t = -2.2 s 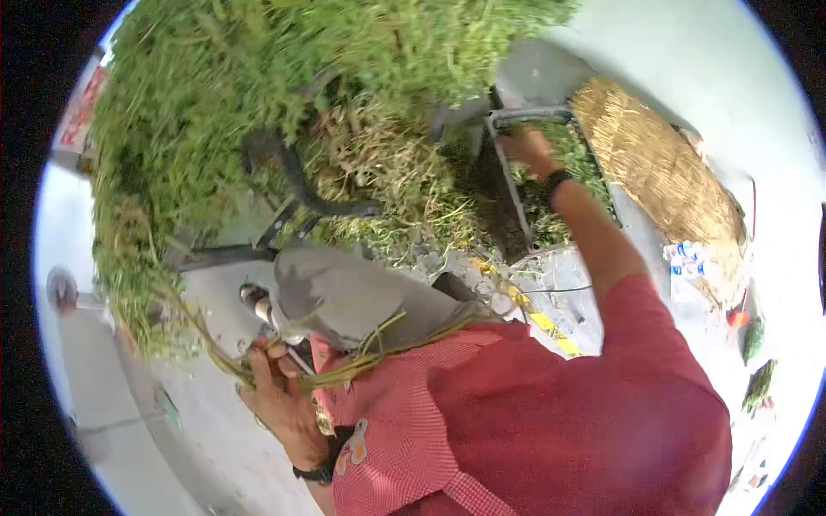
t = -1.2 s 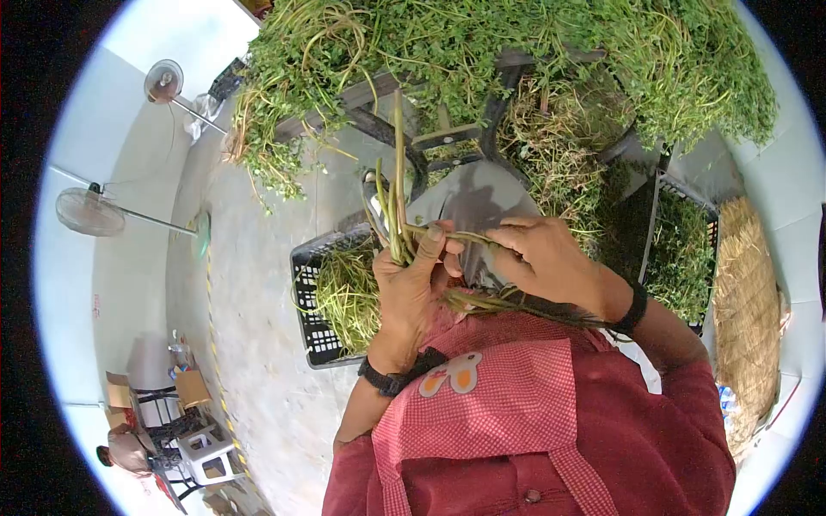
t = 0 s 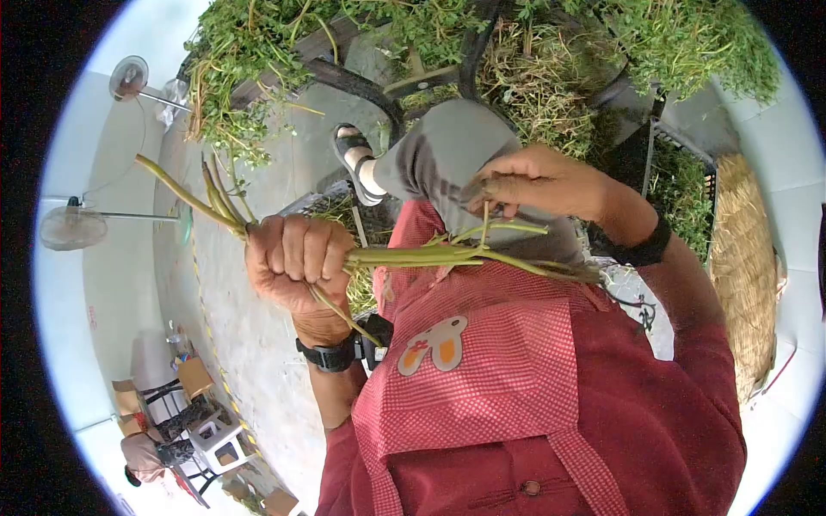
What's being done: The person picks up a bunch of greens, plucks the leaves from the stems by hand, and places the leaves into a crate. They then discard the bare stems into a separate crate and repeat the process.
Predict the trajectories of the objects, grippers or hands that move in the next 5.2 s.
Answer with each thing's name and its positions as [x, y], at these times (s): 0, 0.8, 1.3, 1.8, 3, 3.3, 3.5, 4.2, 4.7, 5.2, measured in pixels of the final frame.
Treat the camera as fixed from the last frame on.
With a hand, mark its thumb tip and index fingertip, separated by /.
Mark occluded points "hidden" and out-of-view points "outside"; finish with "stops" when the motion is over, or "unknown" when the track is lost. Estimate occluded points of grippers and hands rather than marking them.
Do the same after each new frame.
bunch of bare green stems: [338, 257] [333, 220] [371, 206] [376, 202] [388, 207] [400, 198] [400, 190] [399, 197] [410, 198] [430, 203]
left hand: [253, 231]/[277, 273] [307, 175]/[327, 187] [398, 180]/[392, 180] [407, 173]/[413, 165] [368, 156]/[419, 167] [367, 155]/[415, 166] [392, 162]/[420, 166] [412, 169]/[420, 145] [435, 172]/[445, 160] [467, 186]/[468, 189]
right hand: [484, 192]/[471, 192] [405, 222]/[407, 190] [373, 167]/[389, 156] [379, 102]/[385, 114] [401, 109]/[402, 123] [425, 71]/[415, 77] [421, 93]/[417, 101] [459, 134]/[456, 136] [493, 117]/[488, 127] [565, 62]/[570, 78]

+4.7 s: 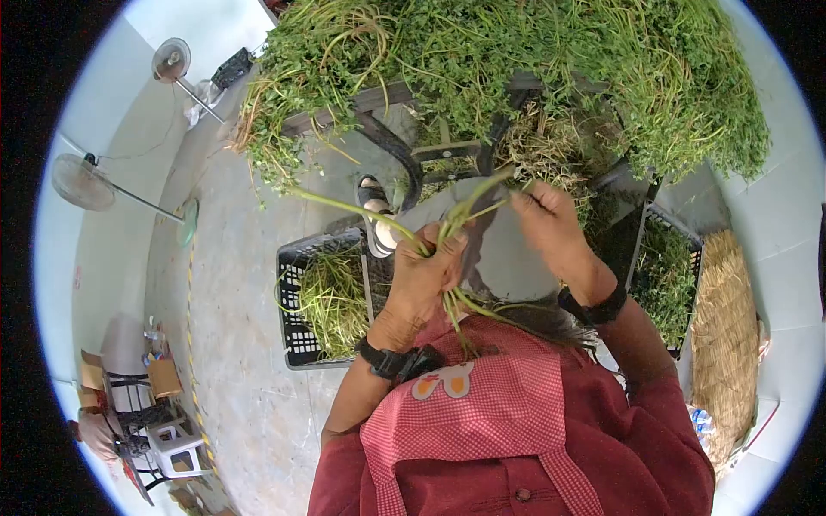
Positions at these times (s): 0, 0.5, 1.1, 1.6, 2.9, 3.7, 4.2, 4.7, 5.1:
bunch of bare green stems: [441, 253] [456, 260] [435, 272] [435, 270] [422, 279] [422, 277] [380, 274] stops
left hand: [466, 236]/[473, 227] [488, 250]/[487, 253] [411, 215]/[437, 218] [411, 213]/[437, 212] [363, 219]/[369, 249] [349, 216]/[366, 249] [296, 220]/[310, 253] [289, 225]/[303, 258] [295, 223]/[305, 258]
right hand: [515, 197]/[508, 205] [576, 156]/[577, 170] [665, 179]/[659, 182] [467, 214]/[469, 203] [483, 297]/[474, 311] [480, 287]/[467, 305] [569, 261]/[563, 255] [601, 266]/[593, 269] [587, 271]/[596, 274]

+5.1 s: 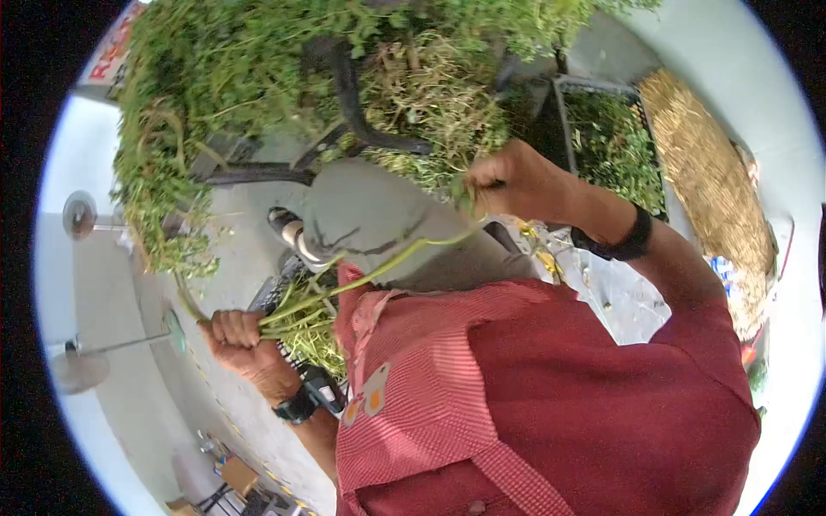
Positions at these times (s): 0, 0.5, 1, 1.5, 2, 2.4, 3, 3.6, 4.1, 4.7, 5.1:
bunch of bare green stems: [284, 315] [279, 334] [239, 359] [245, 348] [250, 343] [260, 340] [256, 324] [240, 325] [192, 425] [194, 421] [200, 392]
left hand: [197, 321]/[222, 343] [202, 333]/[223, 350] [201, 346]/[238, 343] [246, 340]/[273, 336] [238, 330]/[267, 319] [247, 332]/[271, 310] [242, 309]/[265, 291] [210, 315]/[237, 309] [153, 423]/[173, 430] [155, 417]/[177, 424] [154, 395]/[180, 404]
right hand: [468, 208]/[485, 204] [624, 106]/[629, 97] [512, 108]/[504, 102] [228, 272]/[238, 285] [237, 257]/[245, 266] [255, 254]/[247, 257] [262, 203]/[274, 195] [221, 231]/[223, 238] [303, 215]/[306, 215] [281, 312]/[282, 301] [269, 367]/[271, 347]

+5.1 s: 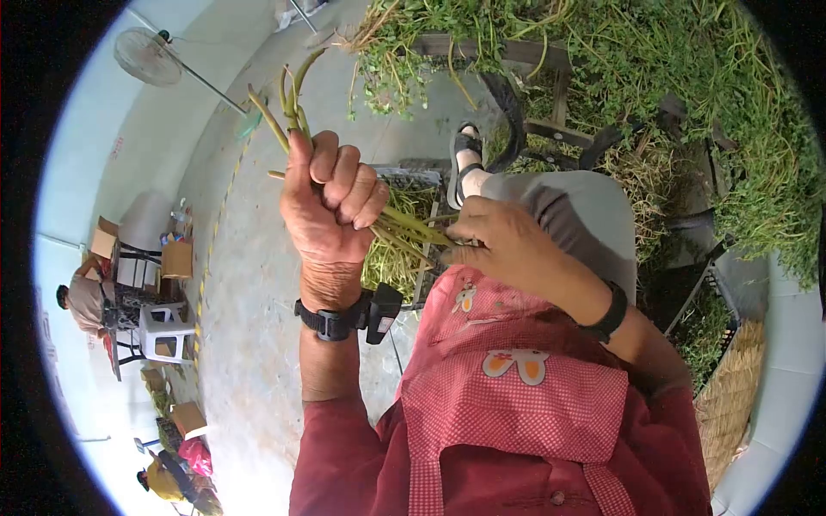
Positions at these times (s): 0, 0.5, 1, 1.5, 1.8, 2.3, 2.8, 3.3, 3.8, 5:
bunch of bare green stems: [348, 196] [390, 208] [459, 206] [318, 181] [329, 189] hidden hidden hidden hidden hidden
bunch of curved leafy greens: outside outside outside outside outside outside outside outside outside [723, 105]
left hand: [291, 133]/[315, 180] [359, 158]/[383, 203] [472, 191]/[489, 209] [336, 191]/[342, 189] [342, 198]/[345, 204] [419, 243]/[407, 230] [504, 251]/[507, 244] [530, 286]/[531, 277] [526, 288]/[526, 280] [559, 198]/[555, 202]
right hand: [448, 256]/[459, 241] [482, 189]/[477, 206] [547, 136]/[531, 141] [592, 169]/[586, 167] [607, 173]/[597, 172] [602, 177]/[594, 175] [610, 100]/[605, 112] outside [682, 16]/[687, 26] [776, 125]/[760, 119]

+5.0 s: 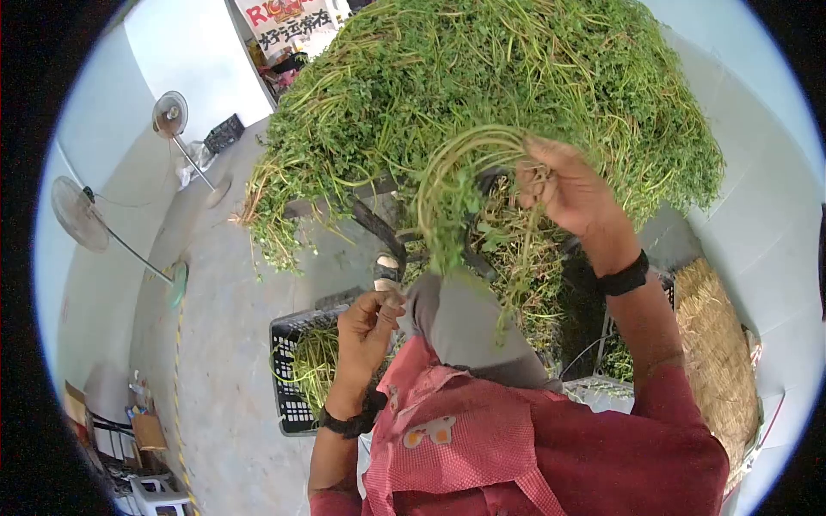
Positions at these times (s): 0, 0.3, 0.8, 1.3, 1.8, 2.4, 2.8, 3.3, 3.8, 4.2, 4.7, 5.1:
bunch of curved leafy greens: [471, 174] [433, 218] [430, 246] [420, 262] [419, 275] [429, 314] [434, 319] [449, 318] [436, 325] [439, 325] [457, 324] [448, 337]
left hand: [399, 302]/[402, 305] [419, 301]/[425, 292] [457, 313]/[465, 315] [461, 324]/[465, 325] [457, 312]/[458, 325] [479, 376]/[493, 363] [421, 311]/[421, 299] [440, 308]/[442, 296] [370, 277]/[379, 285] [383, 287]/[393, 286] [461, 322]/[462, 309] [436, 307]/[433, 298]
right hand: [535, 143]/[521, 149] [484, 193]/[471, 202] [467, 236]/[452, 236] [457, 261]/[442, 262] [457, 277]/[446, 279] [464, 288]/[458, 297] [470, 304]/[471, 317] [467, 309]/[476, 314] [480, 302]/[482, 312] [495, 301]/[491, 307] [488, 314]/[487, 319] [487, 328]/[481, 321]

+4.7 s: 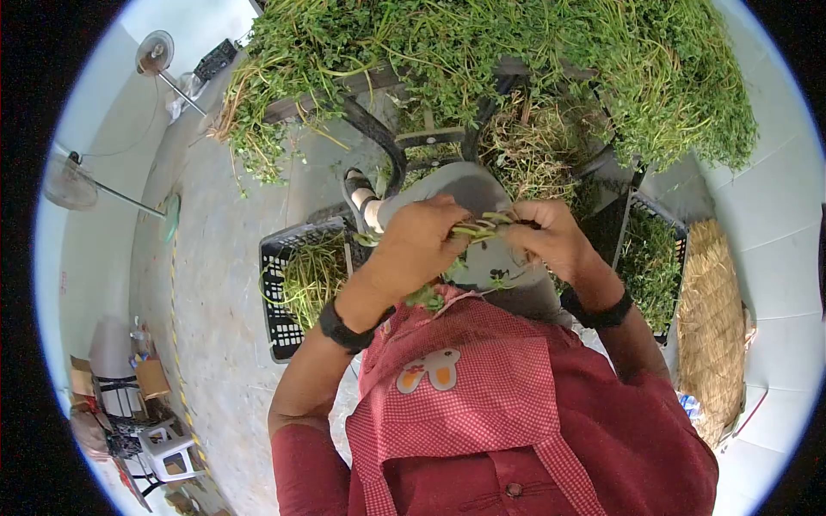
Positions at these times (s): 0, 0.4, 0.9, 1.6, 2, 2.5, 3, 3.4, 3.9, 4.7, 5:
bunch of curved leafy greens: [462, 241] [451, 256] [460, 252] [417, 260] [453, 255] [475, 258] [481, 274] [431, 259] [457, 248] [476, 252] [470, 253]
left hand: [469, 239]/[471, 223] [438, 219]/[435, 207] [469, 233]/[472, 236] [355, 198]/[366, 219] [457, 224]/[461, 213] [479, 258]/[485, 256] [480, 270]/[486, 254] [402, 184]/[416, 195] [424, 180]/[437, 196] [463, 193]/[468, 212] [458, 192]/[459, 210]
right hand: [503, 232]/[500, 238] [503, 250]/[495, 240] [509, 223]/[507, 236] [560, 204]/[550, 212] [540, 214]/[527, 220] [523, 224]/[514, 236] [502, 275]/[500, 270] [569, 203]/[562, 181] [509, 205]/[504, 199] [500, 199]/[491, 206] [542, 173]/[530, 171]

